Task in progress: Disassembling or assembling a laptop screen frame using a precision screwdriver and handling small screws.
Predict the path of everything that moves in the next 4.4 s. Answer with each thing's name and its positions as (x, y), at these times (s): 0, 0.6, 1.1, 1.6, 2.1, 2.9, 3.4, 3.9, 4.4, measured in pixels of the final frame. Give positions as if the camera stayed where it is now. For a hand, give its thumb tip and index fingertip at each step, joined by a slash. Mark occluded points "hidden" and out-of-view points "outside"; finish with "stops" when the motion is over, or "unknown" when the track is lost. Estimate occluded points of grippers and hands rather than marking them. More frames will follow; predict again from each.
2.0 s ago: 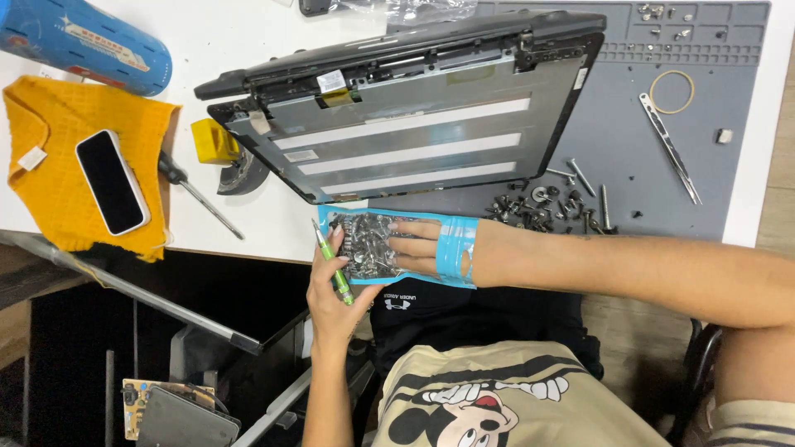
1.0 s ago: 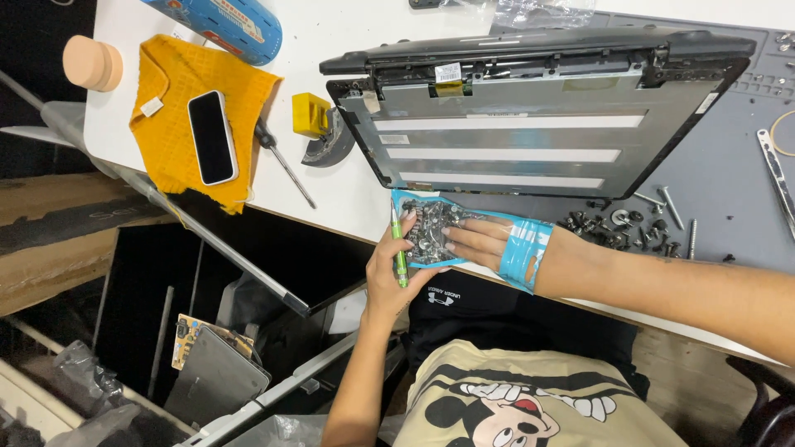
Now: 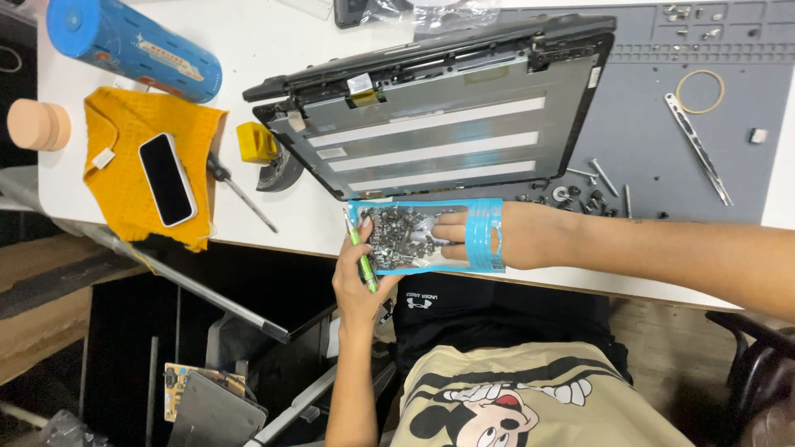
blue zip bag of screws: (427, 236) (428, 234) (429, 234) (405, 233) (396, 234) (392, 236) stops
green precision screwdriver: (360, 253) (362, 254) (358, 256) (335, 261) (328, 255) (373, 267) (500, 258) (482, 250) (471, 236)
pile of loose screws and washers: (569, 200) (569, 200) (533, 240) (524, 223) (535, 213) (554, 217) (549, 214) (541, 217) (537, 217)
round silver coin cell: hidden hidden hidden hidden hidden hidden (499, 229) (481, 212) (480, 212)
left hand: (411, 264)/(373, 252) (415, 262)/(374, 252) (411, 267)/(368, 251) (383, 266)/(345, 258) (378, 262)/(336, 252) (423, 280)/(387, 264) (505, 266)/(506, 267) (505, 256)/(491, 254) (492, 241)/(480, 240)
right hand: (470, 252)/(444, 252) (502, 243)/(500, 242) (533, 231)/(505, 221) (538, 233)/(511, 217) (555, 248)/(533, 227) (508, 266)/(499, 231) (526, 246)/(512, 213) (517, 246)/(518, 207) (526, 248)/(524, 217)

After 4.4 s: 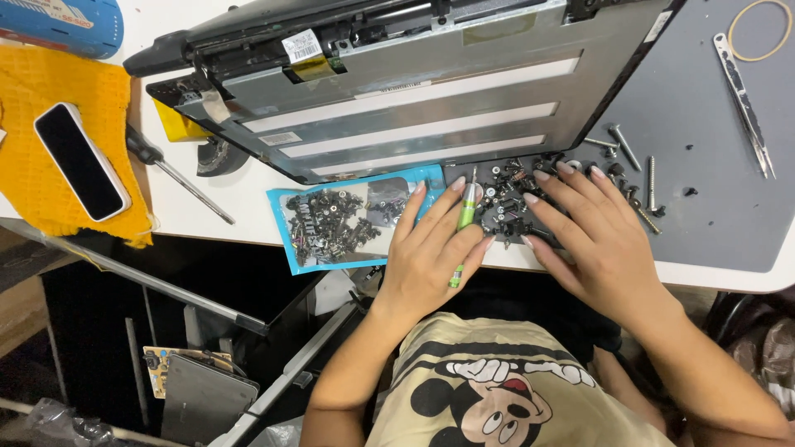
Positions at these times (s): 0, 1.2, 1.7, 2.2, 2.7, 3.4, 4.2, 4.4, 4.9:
green precision screwdriver: (463, 231) (538, 311) (644, 277) (642, 275) (607, 273) (612, 296) (601, 316) (601, 320) (642, 322)
pile of loose screws and washers: (540, 196) (559, 194) stops
small black screw: hidden hidden hidden hidden hidden (518, 261) (510, 283) (511, 285) (549, 251)
left hand: (489, 236)/(475, 236) (541, 326)/(546, 316) (509, 263)/(491, 260) (495, 248)/(489, 253) (501, 229)/(493, 229) (510, 258)/(512, 257) (512, 284)/(509, 273) (513, 286)/(512, 274) (506, 257)/(504, 240)
right hand: (528, 238)/(528, 203) (534, 320)/(536, 286) (618, 267)/(621, 256) (617, 265)/(618, 258) (580, 261)/(583, 250) (584, 298)/(580, 277) (568, 317)/(569, 297) (562, 316)/(574, 300) (602, 309)/(622, 295)

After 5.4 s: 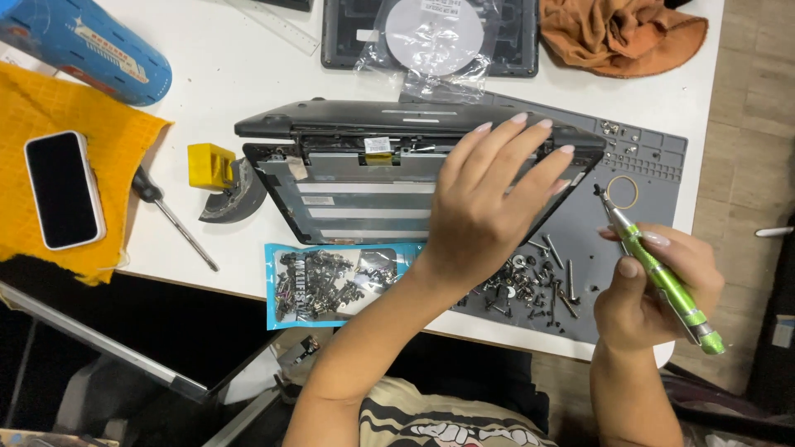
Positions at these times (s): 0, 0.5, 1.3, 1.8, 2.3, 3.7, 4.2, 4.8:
green precision screwdriver: (661, 276) (638, 266) (548, 295) (543, 306) (538, 304) (668, 233) (656, 229) (656, 225)
pile of loose screws and washers: (515, 283) (515, 283) (493, 266) (505, 264) (506, 265) (421, 245) stops
small black screw: (598, 190) (573, 196) hidden hidden hidden hidden hidden hidden
left hand: (565, 173)/(563, 156) (533, 171)/(550, 164) (454, 265)/(466, 267) (473, 270)/(484, 260) (476, 271)/(481, 259) (554, 150)/(558, 149) (549, 146)/(553, 149) (532, 146)/(539, 154)
right hand: (632, 263)/(660, 247) (612, 255)/(637, 240) (522, 282)/(526, 277) (513, 290)/(518, 285) (512, 290)/(515, 283) (640, 222)/(665, 204) (629, 220)/(661, 205) (636, 216)/(664, 200)

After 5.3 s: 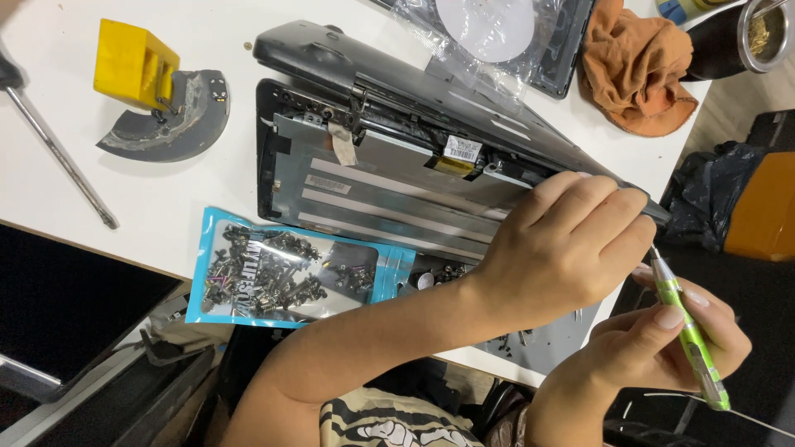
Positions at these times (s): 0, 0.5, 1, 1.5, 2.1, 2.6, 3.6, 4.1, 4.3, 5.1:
green precision screwdriver: (689, 333) (700, 337) (725, 328) (721, 338) (729, 340) (736, 335) (732, 337) (737, 335) (719, 341) (722, 338)
left hand: (654, 225)/(627, 239) (647, 217)/(623, 243) (644, 210)/(628, 239) (644, 212)/(628, 238) (647, 214)/(629, 245) (654, 214)/(647, 235) (649, 216)/(647, 234) (655, 218)/(651, 236) stops
right hand: (677, 313)/(694, 303) (685, 310)/(699, 303) (711, 298)/(730, 302) (693, 301)/(710, 298) (704, 303)/(715, 298) (712, 296)/(720, 293) (671, 282)/(721, 292) (685, 276)/(711, 301) (656, 290)/(699, 280) (665, 276)/(714, 296)

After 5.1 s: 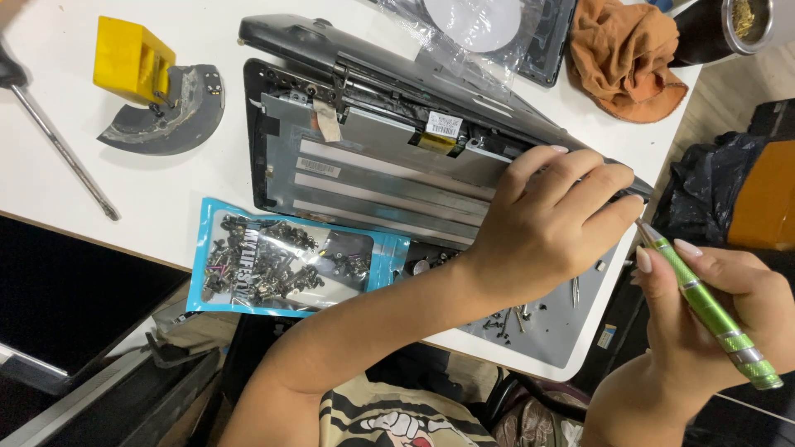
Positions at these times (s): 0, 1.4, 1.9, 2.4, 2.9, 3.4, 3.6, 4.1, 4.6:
green precision screwdriver: (706, 305) (711, 302) (737, 317) (656, 363) (589, 350) (568, 349) (585, 342) (563, 345) (551, 408)
small black screw: hidden hidden hidden (602, 337) (504, 375) (453, 367) (453, 369) hidden hidden
left hand: (632, 186)/(628, 205) (629, 186)/(632, 202) (628, 179)/(633, 206) (598, 351)/(607, 328) (504, 380)/(509, 364) (448, 365)/(454, 358) (447, 368)/(452, 362) (441, 377)/(448, 374) (457, 387)/(466, 376)
right hand: (649, 249)/(697, 266) (649, 256)/(688, 246) (691, 276)/(719, 278) (623, 339)/(637, 336) (572, 344)/(563, 361) (561, 345)/(559, 334) (544, 389)/(570, 351) (557, 342)/(552, 338) (534, 415)/(511, 391)

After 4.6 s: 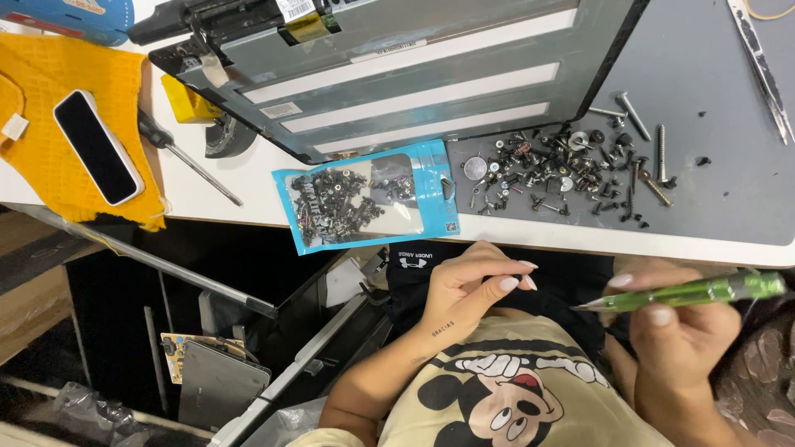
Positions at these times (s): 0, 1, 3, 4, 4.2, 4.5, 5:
green precision screwdriver: (686, 294) (698, 254) (728, 179) stops
small black screw: hidden (496, 276) (493, 255) (505, 266) (519, 247) (539, 248) (552, 254)
left hand: (515, 281)/(531, 269) (494, 258)/(499, 294) (487, 248)/(507, 263) (495, 256)/(516, 256) (495, 214)/(497, 205) (491, 185)/(493, 171) (495, 182)/(497, 173)
right hand: (650, 306)/(626, 281) (673, 241)/(686, 249) (686, 189)/(685, 188) (520, 268)/(512, 250) (528, 255)/(528, 241) (538, 254)/(536, 243) (552, 267)/(547, 248)

